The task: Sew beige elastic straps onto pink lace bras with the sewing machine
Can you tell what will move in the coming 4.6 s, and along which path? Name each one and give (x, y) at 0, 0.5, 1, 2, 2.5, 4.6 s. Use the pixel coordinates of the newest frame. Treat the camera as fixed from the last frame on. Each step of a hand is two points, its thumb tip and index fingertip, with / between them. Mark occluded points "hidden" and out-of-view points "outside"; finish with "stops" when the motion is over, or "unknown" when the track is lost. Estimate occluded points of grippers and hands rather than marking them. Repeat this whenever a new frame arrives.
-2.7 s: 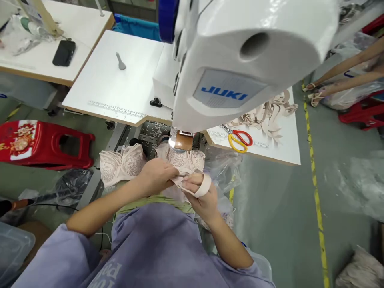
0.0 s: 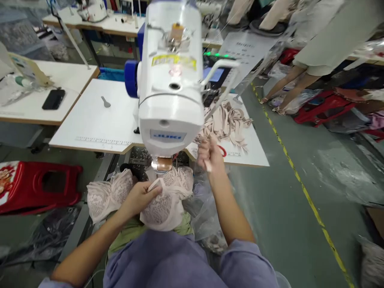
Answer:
pink lace bra: (163, 206) (164, 221) (164, 224) (167, 206) (164, 191) (167, 184)
beige elastic strap: (208, 163) (177, 195) (180, 200) (174, 183) (173, 164) hidden
left hand: (162, 189)/(154, 199) (172, 206)/(168, 204) (174, 208)/(168, 208) (167, 196)/(163, 202) (159, 176)/(166, 169) (159, 171)/(164, 166)
right hand: (209, 137)/(203, 144) (188, 170)/(189, 175) (189, 177)/(190, 180) (169, 190)/(164, 189) (176, 156)/(178, 160) unknown

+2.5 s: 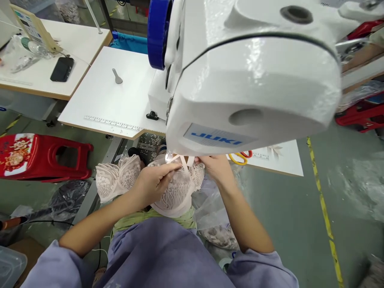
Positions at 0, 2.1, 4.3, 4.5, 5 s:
pink lace bra: (175, 190) (180, 183) (187, 178) (189, 178) (184, 178)
left hand: (172, 173)/(180, 165) (172, 168)/(178, 161) (183, 177)/(188, 161) (183, 177)/(189, 160) (170, 167)/(163, 149)

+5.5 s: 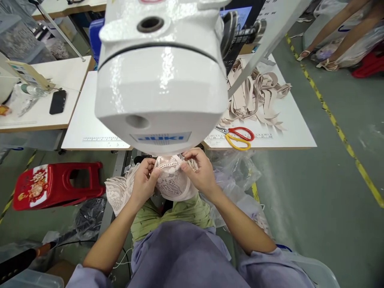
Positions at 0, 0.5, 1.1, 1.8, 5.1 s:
pink lace bra: (174, 181) (175, 180) (179, 227) (153, 206) (197, 205)
beige elastic strap: (174, 159) (177, 157) (176, 199) (84, 184) (270, 205)
left hand: (158, 167)/(159, 165) (158, 169)/(155, 166) (162, 203)/(164, 211) (40, 179)/(66, 166) (162, 196)/(159, 199)
right hand: (181, 163)/(186, 158) (184, 170)/(186, 157) (173, 228)/(173, 228) (198, 207)/(197, 209) (295, 194)/(300, 194)

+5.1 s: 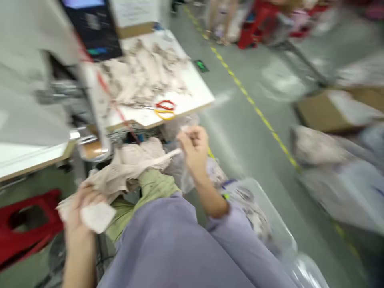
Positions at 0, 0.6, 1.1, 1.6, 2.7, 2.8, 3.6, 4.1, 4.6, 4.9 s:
pink lace bra: (117, 178) (88, 195) (93, 183) (92, 183) (99, 182) (97, 181) (99, 178) (99, 178) (93, 182) (67, 178)
beige elastic strap: (173, 153) (134, 165) (107, 174) (108, 176) hidden hidden hidden hidden (123, 181) (97, 172)
left hand: (92, 187)/(90, 191) (98, 192)/(104, 187) (106, 185)/(108, 184) unknown
right hand: (179, 137)/(183, 136) (107, 191)/(104, 193) (108, 183)/(107, 182) (111, 187)/(109, 188) (119, 186)/(120, 188) (119, 183)/(117, 185) (117, 182)/(117, 177) (109, 180)/(113, 181) (101, 177)/(103, 176) (88, 168)/(90, 170)

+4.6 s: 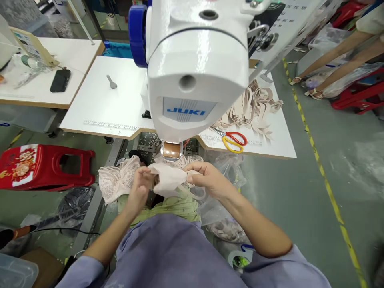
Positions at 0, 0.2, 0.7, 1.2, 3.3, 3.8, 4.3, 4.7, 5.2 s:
pink lace bra: (169, 178) (160, 165) (152, 149) (154, 148) (152, 150) (155, 153) (152, 150) (162, 157) (188, 196)
beige elastic strap: (198, 194) (188, 176) hidden hidden hidden hidden hidden hidden hidden
left hand: (151, 183)/(159, 165) (136, 190)/(143, 149) (161, 171)/(171, 159) (166, 166)/(176, 151) (171, 163)/(172, 151) (175, 164)/(174, 147) (170, 165)/(172, 146) (181, 178)/(165, 151) (176, 197)/(186, 188)
right hand: (183, 179)/(179, 177) (179, 167)/(176, 168) (182, 150)/(188, 154) (178, 150)/(176, 151) unknown

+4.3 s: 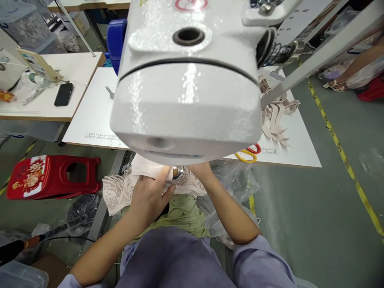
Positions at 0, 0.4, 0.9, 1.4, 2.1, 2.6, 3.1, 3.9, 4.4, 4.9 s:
pink lace bra: (150, 169) (161, 177) (190, 226) (169, 198) (168, 195) (173, 192) (167, 194) (160, 197) (156, 196) (155, 195)
red and yellow scissors: (247, 153) (247, 153) (247, 153) (247, 153) (247, 153) (247, 153) (243, 169) (185, 223) (173, 220) (190, 214)
left hand: (171, 184)/(172, 164) (183, 200)/(163, 173) (176, 229)/(187, 219) (168, 195)/(169, 207) (167, 198)/(169, 207) (171, 190)/(165, 200) (162, 189)/(163, 197) (159, 196)/(158, 204) (159, 193)/(161, 202) (157, 192)/(158, 201)
right hand: (179, 144)/(181, 142) (187, 176)/(188, 167) (185, 206)/(181, 211) (177, 198)/(174, 191) (173, 200)/(171, 193) (195, 181)/(190, 177) (240, 174)/(240, 163) (195, 223)/(192, 211) (184, 221)/(182, 205) (199, 215)/(199, 203)

